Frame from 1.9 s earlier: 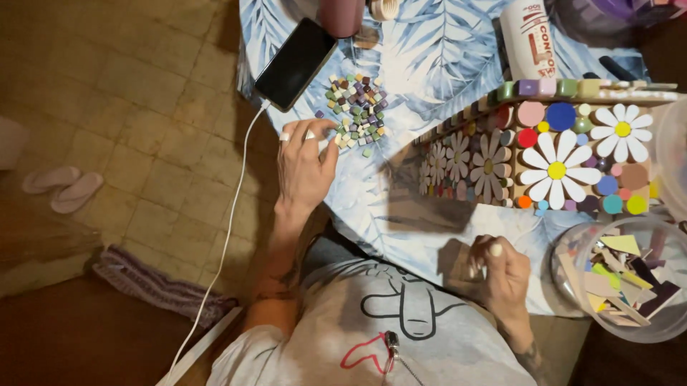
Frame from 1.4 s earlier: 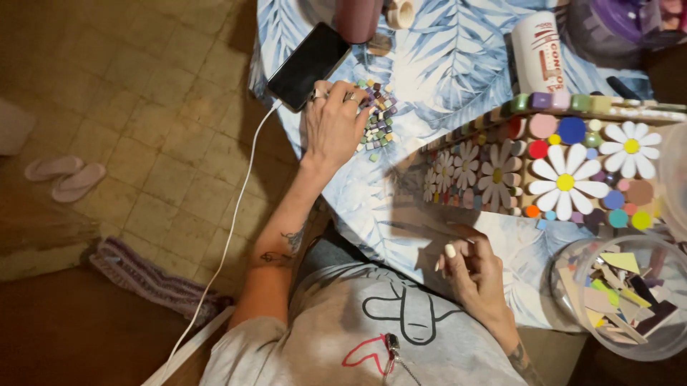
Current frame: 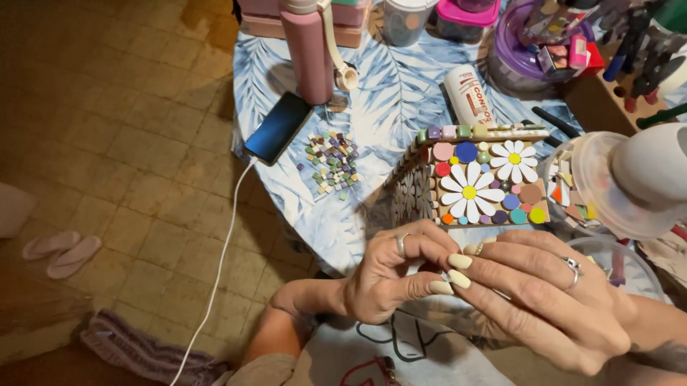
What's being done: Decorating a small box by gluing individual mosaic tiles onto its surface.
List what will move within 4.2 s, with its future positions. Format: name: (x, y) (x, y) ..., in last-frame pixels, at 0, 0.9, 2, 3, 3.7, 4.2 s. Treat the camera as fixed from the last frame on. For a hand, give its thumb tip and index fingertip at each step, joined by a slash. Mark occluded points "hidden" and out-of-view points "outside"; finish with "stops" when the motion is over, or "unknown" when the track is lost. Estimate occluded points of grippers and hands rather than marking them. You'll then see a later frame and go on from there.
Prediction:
purple square mosaic tile: (445, 276) (496, 131) stops
left hand: (439, 280)/(453, 267) (372, 229)/(383, 235) (372, 215)/(386, 226) (354, 236)/(369, 247) (310, 254)/(324, 261) (315, 254)/(328, 260)
right hand: (488, 317)/(464, 280) (493, 141)/(498, 119) (497, 140)/(492, 121) (499, 142)/(495, 124) (588, 139)/(589, 89) (539, 169)/(588, 83)

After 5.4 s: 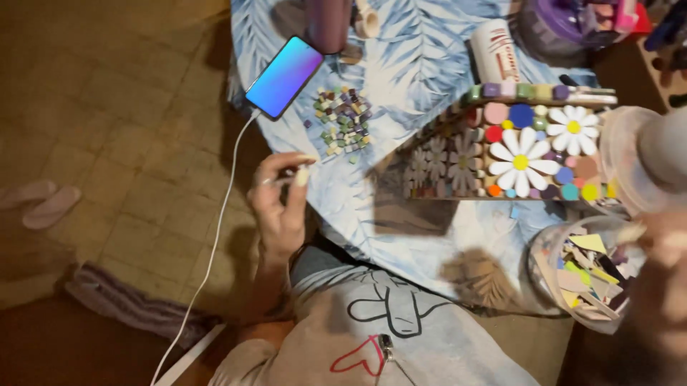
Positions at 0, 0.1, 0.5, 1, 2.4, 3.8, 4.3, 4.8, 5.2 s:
left hand: (301, 172)/(304, 159) (316, 164)/(316, 152) (313, 141)/(307, 125) (317, 136)/(327, 128) (514, 273)/(515, 244) (435, 187)/(437, 184) (315, 177)/(307, 165) (316, 142)/(310, 128) (319, 119)/(328, 116)
right hand: (655, 244)/(653, 244) (584, 280)/(567, 280) (472, 249)/(467, 273) (436, 241)/(444, 230) (569, 231)/(562, 253) (583, 97)/(590, 78) (600, 117)/(594, 63) unknown

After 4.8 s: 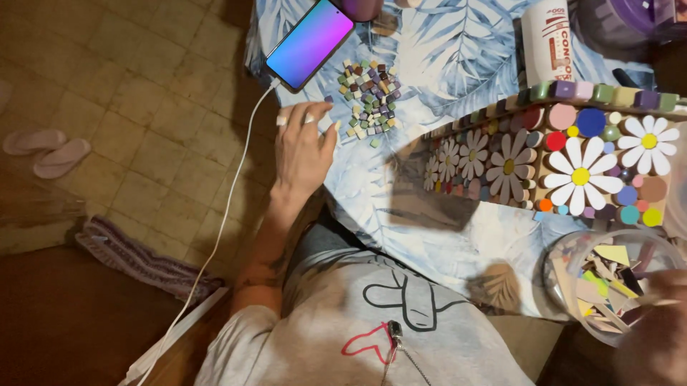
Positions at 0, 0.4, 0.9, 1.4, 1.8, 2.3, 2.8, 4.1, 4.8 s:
dark brown square mosaic tile: hidden hidden hidden hidden (635, 289) outside outside outside outside
left hand: (334, 124)/(329, 109) (339, 98)/(349, 96) (351, 94)/(346, 85) (383, 94)/(386, 86) (645, 297)/(638, 274) (589, 301)/(613, 263) (515, 239)/(529, 231) (520, 238)/(534, 227) outside

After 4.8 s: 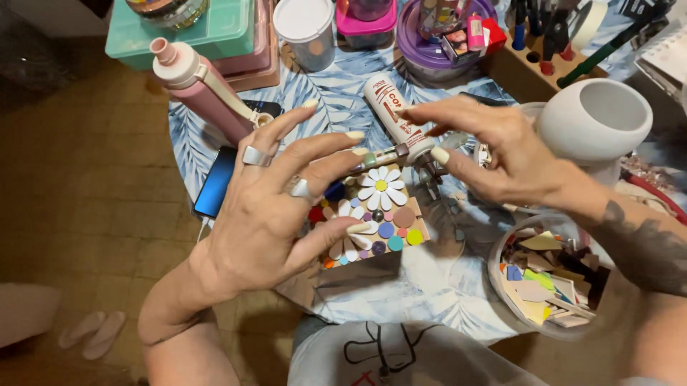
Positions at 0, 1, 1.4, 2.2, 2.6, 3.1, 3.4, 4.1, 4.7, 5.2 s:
left hand: (358, 217)/(356, 158) (428, 227)/(406, 143) (429, 255)/(412, 138) (417, 246)/(413, 130) (411, 249)/(410, 130) (396, 255)/(411, 140) (363, 269)/(373, 119) (260, 243)/(243, 226) (273, 213)/(287, 206) (283, 209)/(281, 208)
right hand: (438, 153)/(410, 111) (436, 191)/(409, 151) (442, 196)/(410, 153) (443, 193)/(410, 154) (436, 180)/(412, 151) (445, 189)/(430, 151) (481, 205)/(473, 178) (397, 283)/(405, 301) (369, 290)/(382, 290) (374, 297)/(383, 298)

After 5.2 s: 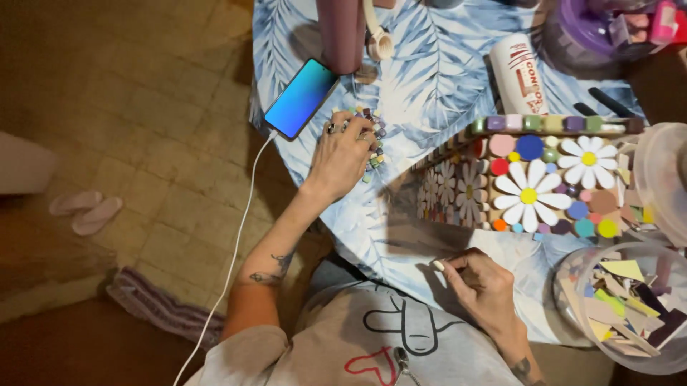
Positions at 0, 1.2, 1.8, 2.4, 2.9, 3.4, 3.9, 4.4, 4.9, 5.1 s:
purple square mosaic tile: hidden outside (686, 120) (668, 100) outside (681, 127) (643, 120) (625, 120) stops
left hand: (368, 149)/(367, 147) (592, 281)/(595, 270) (559, 217)/(552, 193) (549, 186)/(543, 167) (672, 185)/(651, 107) (649, 193)/(634, 107) (618, 193)/(598, 110) (622, 199)/(610, 114) (634, 254)/(652, 104) (620, 270)/(658, 99)
right hand: (443, 267)/(450, 271) (642, 321)/(628, 280) (632, 143)/(644, 113) (619, 133)/(620, 103) (665, 135)/outside (635, 146)/(648, 118) (638, 136)/(636, 110) (645, 135)/(657, 92) outside outside

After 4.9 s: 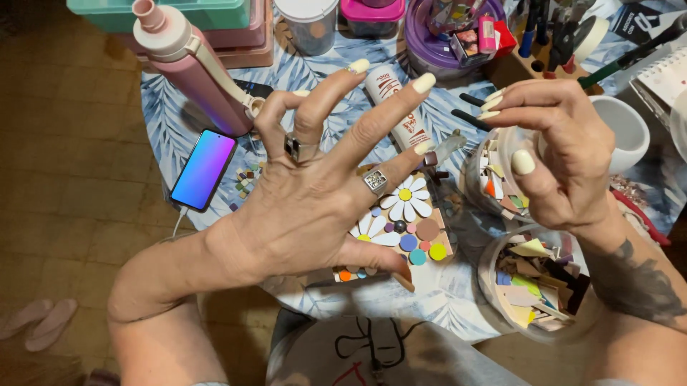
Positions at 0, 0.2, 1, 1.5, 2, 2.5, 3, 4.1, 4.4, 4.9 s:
left hand: (428, 288)/(412, 151) (431, 301)/(415, 147) (434, 280)/(413, 148) (409, 278)/(407, 147) (409, 281)/(400, 152) (406, 279)/(401, 155) (408, 277)/(403, 153) (293, 370)/(306, 221) (263, 353)/(287, 229) (256, 339)/(281, 227)
right hand: (522, 152)/(495, 120) (528, 152)/(500, 120) (520, 168)/(492, 136) (489, 236)/(425, 184) (480, 231)/(420, 178) (477, 230)/(423, 175) (485, 219)/(421, 173) (415, 171)/(418, 127) stops

